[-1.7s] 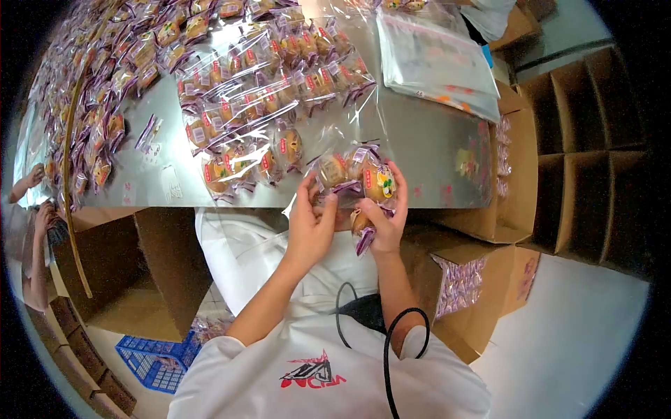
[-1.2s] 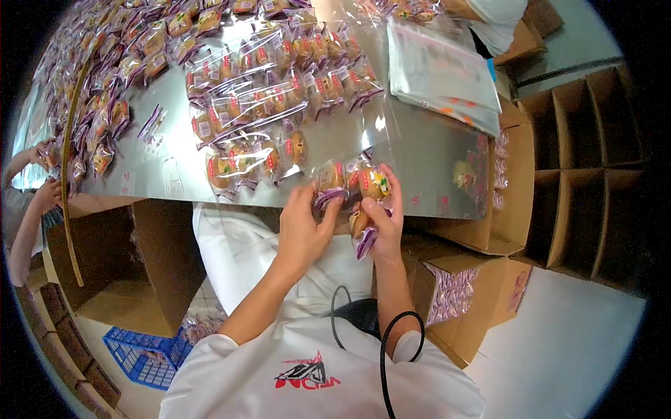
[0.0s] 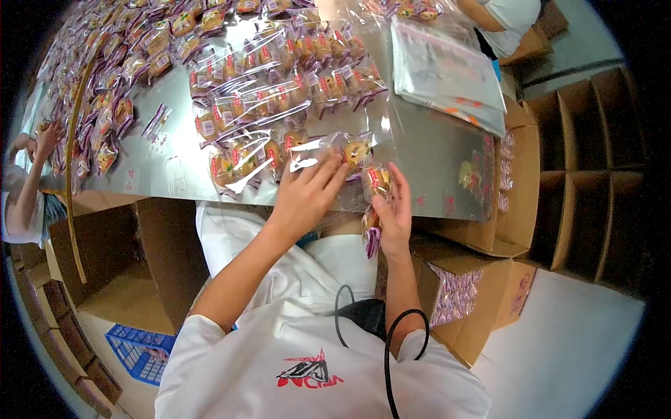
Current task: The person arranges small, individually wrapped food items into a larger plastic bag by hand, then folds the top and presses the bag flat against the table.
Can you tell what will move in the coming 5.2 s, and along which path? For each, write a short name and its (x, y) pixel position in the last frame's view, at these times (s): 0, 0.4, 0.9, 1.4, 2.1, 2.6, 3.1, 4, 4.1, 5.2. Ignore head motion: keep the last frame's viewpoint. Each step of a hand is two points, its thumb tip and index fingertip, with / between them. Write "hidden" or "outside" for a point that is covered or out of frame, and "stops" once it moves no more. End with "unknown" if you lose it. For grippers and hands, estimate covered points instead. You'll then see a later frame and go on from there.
small cake in purple-edged wrapper: (375, 182) (342, 181) (339, 164) (339, 157) (341, 159) (341, 158) (340, 155) stops
small cake in purple-edged wrapper: (371, 225) (350, 229) (355, 205) (361, 187) (358, 195) (359, 166) (359, 164) (363, 177) stops
left hand: (331, 185)/(342, 166) (321, 180)/(325, 163) (329, 186)/(336, 152) (329, 189)/(331, 161) (331, 186)/(325, 168) (332, 183)/(334, 146) (349, 197)/(350, 149) (333, 184)/(347, 161) (334, 182)/(346, 164) (354, 200)/(355, 167)
right hand: (368, 196)/(390, 161) (347, 194)/(356, 169) (341, 199)/(350, 163) (340, 197)/(373, 146) (338, 201)/(365, 173) (358, 191)/(370, 152) (358, 182)/(367, 147) (359, 188)/(374, 156) (360, 188)/(366, 162) (376, 175)/(381, 157)

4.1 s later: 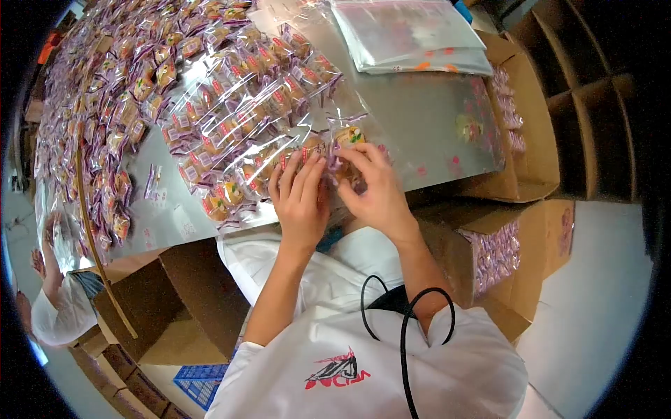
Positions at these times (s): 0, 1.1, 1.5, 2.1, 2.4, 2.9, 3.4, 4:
small cake in purple-edged wrapper: (349, 137) (349, 137) (348, 135) (366, 153) (375, 181) (359, 163) (356, 153) (362, 155)
small cake in purple-edged wrapper: (312, 151) (313, 155) (311, 158) (308, 162) (311, 164) (308, 163) (309, 161) hidden
small cake in purple-edged wrapper: (345, 170) (347, 169) (338, 168) (335, 167) (339, 164) (334, 160) (335, 157) (338, 155)
left hand: (320, 183)/(322, 162) (347, 193)/(333, 161) (335, 194)/(319, 163) (331, 186)/(327, 169) (336, 185)/(329, 173) (346, 189)/(337, 163) (340, 184)/(336, 162) (352, 181)/(350, 153)
right hand: (346, 180)/(341, 153) (363, 161)/(363, 141) (347, 148)/(359, 129) (366, 170)/(380, 154) (380, 201)/(381, 175) (369, 183)/(373, 157) (381, 167)/(372, 149) (375, 144)/(378, 121)

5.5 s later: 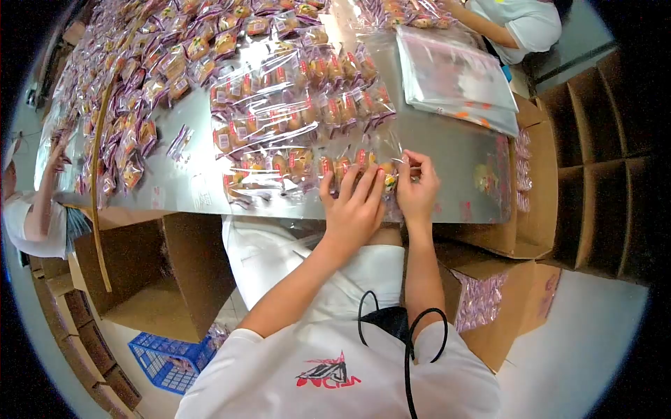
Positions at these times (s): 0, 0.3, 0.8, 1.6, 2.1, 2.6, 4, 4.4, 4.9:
large clear plastic bag of wrapped cakes: (306, 131) (307, 131) (308, 137) (312, 128) (312, 126) (313, 125) (316, 125) stops
small cake in purple-edged wrapper: (387, 174) (384, 173) (378, 174) (377, 166) (379, 159) (384, 154) (392, 150) stops
small cake in purple-edged wrapper: (343, 167) (341, 166) (337, 167) (336, 166) (338, 166) (338, 147) hidden hidden hidden
left hand: (377, 198)/(381, 172) (381, 193)/(380, 171) (378, 196)/(373, 170) (368, 196)/(369, 166) (338, 193)/(337, 170) (331, 179)/(337, 158) (319, 186)/(317, 150) (307, 172)/(298, 142) (298, 178)/(303, 152)
right hand: (403, 159)/(406, 153) (405, 160)/(407, 155) (398, 176)/(401, 172) (391, 190)/(393, 181) (379, 188)/(388, 165) (380, 181)/(388, 157) (340, 173)/(331, 147) (331, 175)/(342, 147) (328, 168)/(339, 142)

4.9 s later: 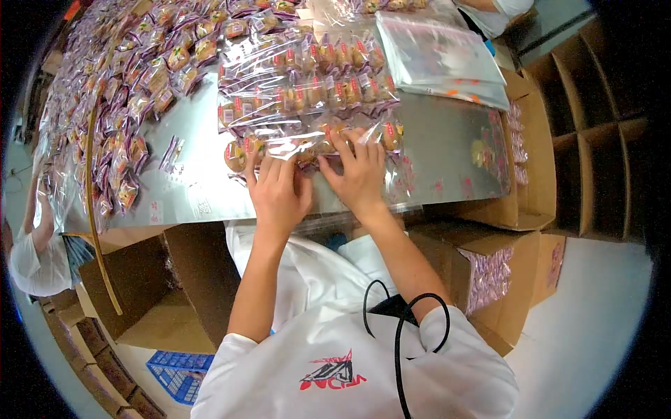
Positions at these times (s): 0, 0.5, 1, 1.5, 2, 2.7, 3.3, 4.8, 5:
left hand: (297, 175)/(298, 147) (288, 175)/(282, 148) (304, 164)/(291, 147) (304, 162)/(296, 143) (325, 165)/(328, 139) (315, 170)/(319, 147) (289, 170)/(272, 143) (320, 161)/(314, 128) (309, 157)/(305, 135)
right hand: (325, 161)/(333, 133) (308, 171)/(315, 143) (321, 165)/(318, 136) (369, 168)/(371, 150) (375, 157)/(389, 129) (375, 160)/(385, 131) (373, 155)/(383, 141) (335, 157)/(335, 134) (341, 149)/(344, 135)

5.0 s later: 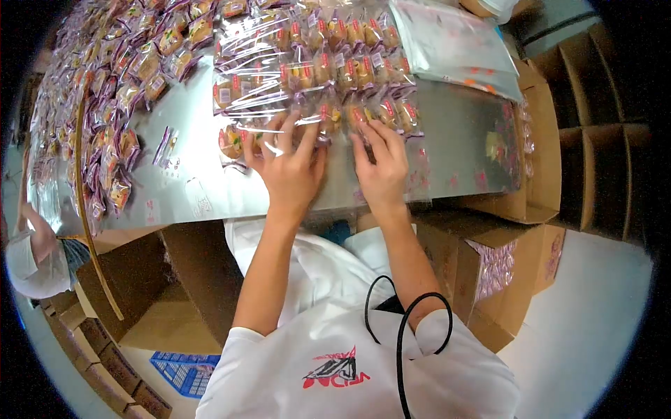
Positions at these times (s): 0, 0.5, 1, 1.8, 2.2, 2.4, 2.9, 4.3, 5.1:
large clear plastic bag of wrapped cakes: (317, 96) (309, 98) (305, 96) (282, 96) (287, 98) (294, 101) (302, 102) (311, 100) (317, 93)
small cake in purple-edged wrapper: hidden hidden (112, 196) (109, 206) (127, 213) (133, 223) (347, 181) (353, 138) (356, 124)
right hand: (356, 139)/(360, 124) (329, 149)/(337, 118) (350, 146)/(343, 122) (136, 214)/(107, 205) (134, 211)/(126, 207) (141, 228)/(138, 223) (340, 197)/(354, 171) (343, 163)/(350, 139) (341, 142)/(350, 111)

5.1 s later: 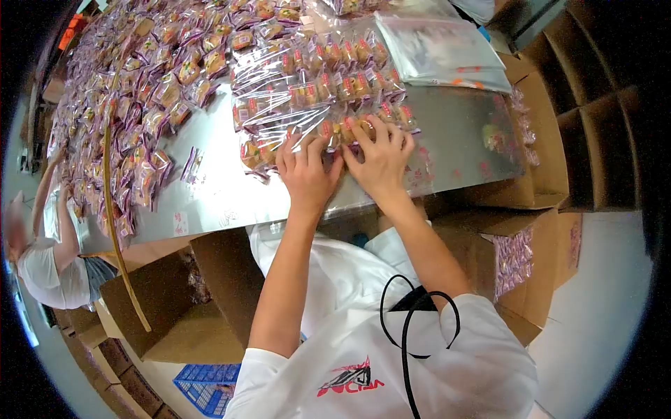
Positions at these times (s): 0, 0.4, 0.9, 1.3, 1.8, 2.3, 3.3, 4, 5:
large clear plastic bag of wrapped cakes: (323, 107) (327, 108) (323, 107) (319, 110) (310, 111) (309, 108) (331, 110) (327, 110) (328, 104)
small cake in purple-edged wrapper: hidden hidden hidden hidden (138, 168) (139, 135) (397, 173) (383, 181) (351, 157)
right hand: (348, 147)/(353, 119) (353, 152)/(350, 123) (352, 178)/(349, 147) (343, 187)/(332, 171) (159, 187)/(137, 170) (150, 153)/(148, 119) (403, 199)/(401, 169) (377, 194)/(386, 167) (351, 172)/(350, 147)

